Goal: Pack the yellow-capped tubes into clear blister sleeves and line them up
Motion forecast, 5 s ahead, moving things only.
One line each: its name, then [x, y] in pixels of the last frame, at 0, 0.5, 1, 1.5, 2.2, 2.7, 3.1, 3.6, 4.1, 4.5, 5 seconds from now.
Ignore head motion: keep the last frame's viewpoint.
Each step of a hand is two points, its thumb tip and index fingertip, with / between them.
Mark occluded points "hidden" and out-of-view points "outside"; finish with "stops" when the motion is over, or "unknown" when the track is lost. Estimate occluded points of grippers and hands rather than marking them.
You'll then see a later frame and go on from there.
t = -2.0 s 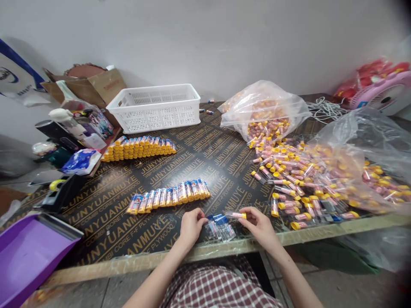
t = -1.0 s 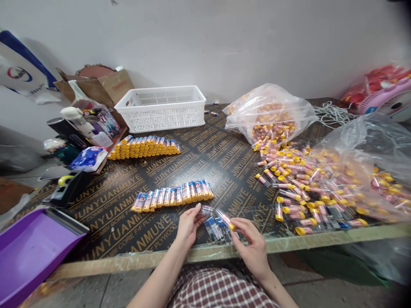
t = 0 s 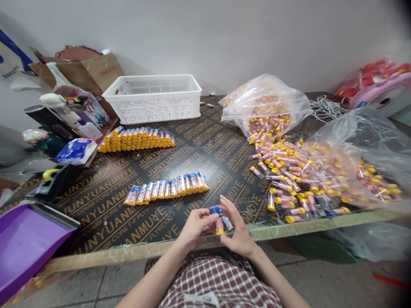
yellow-capped pink tube: [218, 223] [217, 224] [198, 206] hidden hidden hidden hidden hidden hidden hidden hidden
clear sleeve with blue top: [216, 218] [217, 219] [197, 201] hidden hidden hidden hidden hidden hidden hidden hidden
yellow-capped pink tube: [271, 201] [271, 201] [271, 201] [259, 201] [244, 202] [224, 205] [220, 207] [210, 213] [216, 224] [216, 224] [172, 190]
clear sleeve with blue top: hidden hidden hidden hidden [209, 217] [204, 207] [200, 201] [207, 209] [214, 220] [215, 220] [172, 185]
left hand: [220, 215]/[220, 218] [220, 216]/[218, 221] [201, 199]/[195, 200] [189, 186]/[184, 188] [202, 213]/[201, 214] [202, 204]/[198, 202] [195, 196]/[194, 202] [205, 202]/[205, 197] [217, 215]/[217, 218] [217, 215]/[215, 219] [183, 185]/[178, 187]
right hand: [223, 231]/[222, 202] [222, 235]/[220, 204] [222, 226]/[231, 194] [259, 204]/[260, 195] [248, 203]/[246, 198] [230, 212]/[227, 205] [227, 216]/[225, 208] [220, 222]/[212, 213] [221, 234]/[215, 203] [222, 236]/[218, 203] [223, 220]/[231, 191]

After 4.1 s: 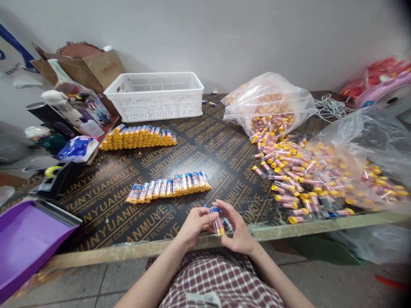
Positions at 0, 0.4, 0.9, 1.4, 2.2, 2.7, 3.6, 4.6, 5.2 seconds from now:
yellow-capped pink tube: [218, 224] [218, 224] [173, 189] hidden hidden hidden hidden hidden hidden
clear sleeve with blue top: [216, 220] [218, 220] [174, 184] hidden hidden hidden hidden hidden hidden
yellow-capped pink tube: hidden hidden hidden hidden hidden [271, 192] [223, 203] [219, 206] [211, 213]
clear sleeve with blue top: hidden hidden hidden [211, 214] [203, 208] [209, 212] [203, 201] [202, 200] [201, 206]
left hand: [220, 214]/[220, 218] [220, 215]/[218, 219] [185, 184]/[180, 186] [194, 194]/[191, 196] [196, 206]/[194, 209] [204, 209]/[201, 206] [203, 203]/[200, 201] [200, 202]/[197, 203] [194, 197]/[193, 203]
right hand: [224, 234]/[218, 203] [224, 236]/[220, 203] [226, 219]/[234, 191] [264, 199]/[266, 192] [275, 195]/[273, 194] [265, 193]/[265, 188] [230, 212]/[227, 205] [226, 217]/[222, 209] [220, 222]/[214, 213]

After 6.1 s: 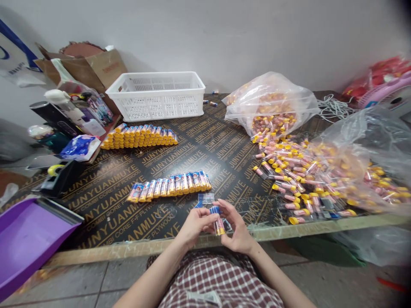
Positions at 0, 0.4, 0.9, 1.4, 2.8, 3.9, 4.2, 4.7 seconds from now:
yellow-capped pink tube: [218, 224] [218, 224] [162, 189] hidden hidden hidden hidden hidden
clear sleeve with blue top: [217, 219] [216, 219] [161, 184] hidden hidden hidden hidden hidden
yellow-capped pink tube: hidden hidden hidden hidden [217, 212] [219, 221] [216, 220] [153, 189]
clear sleeve with blue top: hidden hidden [200, 212] [204, 213] [206, 204] [218, 215] [214, 214] [152, 185]
left hand: [219, 215]/[218, 220] [218, 215]/[218, 219] [174, 183]/[168, 189] [195, 206]/[190, 207] [199, 196]/[200, 200] [221, 213]/[223, 219] [217, 211]/[220, 218] [162, 182]/[153, 187]
right hand: [223, 234]/[219, 202] [224, 234]/[221, 200] [220, 212]/[227, 187] [233, 202]/[230, 193] [222, 220]/[216, 211] [223, 231]/[222, 197] [218, 229]/[221, 195] [215, 195]/[214, 192]

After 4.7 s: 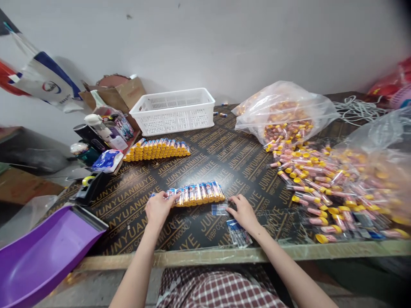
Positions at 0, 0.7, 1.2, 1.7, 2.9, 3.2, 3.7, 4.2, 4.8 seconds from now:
yellow-capped pink tube: hidden hidden hidden [239, 213] [232, 236] [232, 236] [232, 236] [172, 200] hidden
clear sleeve with blue top: [220, 210] [223, 213] [220, 220] [211, 216] [230, 230] [230, 231] [231, 230] [173, 195] hidden
left hand: [177, 193]/[169, 197] [222, 219]/[215, 211] [223, 218]/[220, 219] [209, 211]/[208, 213] [234, 229]/[235, 230] [234, 230]/[234, 231] [233, 230]/[233, 231] [183, 197]/[177, 199] [211, 216]/[207, 215]
right hand: [229, 206]/[228, 203] [231, 213]/[230, 216] [295, 200]/[286, 194] [251, 218]/[246, 212] [237, 247]/[231, 212] [237, 249]/[232, 213] [235, 247]/[233, 212] [240, 225]/[248, 198] [284, 212]/[284, 200]

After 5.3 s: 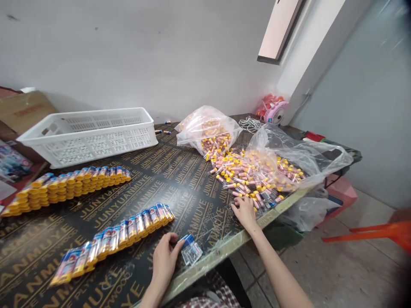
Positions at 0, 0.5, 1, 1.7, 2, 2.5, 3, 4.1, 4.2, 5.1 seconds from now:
yellow-capped pink tube: hidden [207, 229] [206, 224] [209, 219] [174, 232] [162, 248] [168, 251] [128, 244] [87, 253] [49, 272]
clear sleeve with blue top: hidden hidden [184, 249] [171, 239] [158, 237] [152, 245] [166, 246] [132, 238] [89, 246] [52, 267]
left hand: [182, 241]/[180, 242] [180, 242]/[180, 246] [180, 244]/[181, 246] [170, 238]/[162, 240] [157, 235]/[156, 237] [145, 237]/[149, 242] [170, 242]/[173, 244] [141, 240]/[139, 243] [111, 239]/[106, 244] [180, 243]/[180, 245]
right hand: [233, 204]/[233, 202] [209, 229]/[203, 223] [206, 224]/[204, 221] [210, 221]/[209, 217] [184, 238]/[179, 230] [174, 254]/[166, 246] [182, 254]/[173, 225] [183, 251]/[185, 214] [190, 238]/[193, 208] [213, 240]/[215, 241]

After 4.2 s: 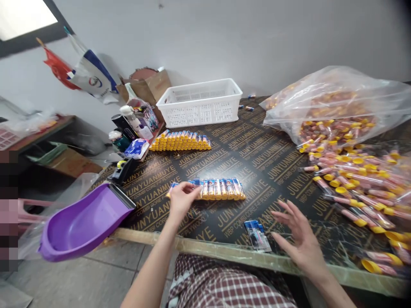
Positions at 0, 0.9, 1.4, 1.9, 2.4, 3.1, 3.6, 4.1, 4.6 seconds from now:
yellow-capped pink tube: [191, 192] [171, 190] stops
clear sleeve with blue top: [192, 187] [172, 188] stops
yellow-capped pink tube: [303, 253] [304, 253] [289, 222] [269, 224] [246, 220] [239, 223] [253, 233] [257, 236] [258, 237]
clear sleeve with blue top: hidden [258, 232] [252, 219] [240, 209] [237, 210] [235, 216] [250, 227] [254, 230] [256, 231]
left hand: [204, 190]/[199, 191] [252, 224]/[252, 227] [251, 217]/[243, 214] [236, 202]/[234, 207] [242, 210]/[236, 206] [239, 216]/[236, 212] [253, 223]/[254, 226] [256, 226]/[256, 230] [256, 226]/[253, 231]
right hand: [275, 231]/[287, 204] [299, 250]/[300, 252] [295, 230]/[293, 223] [279, 239]/[275, 227] [252, 232]/[249, 220] [242, 233]/[240, 212] [260, 244]/[252, 211] [263, 250]/[256, 214] [264, 252]/[257, 215]

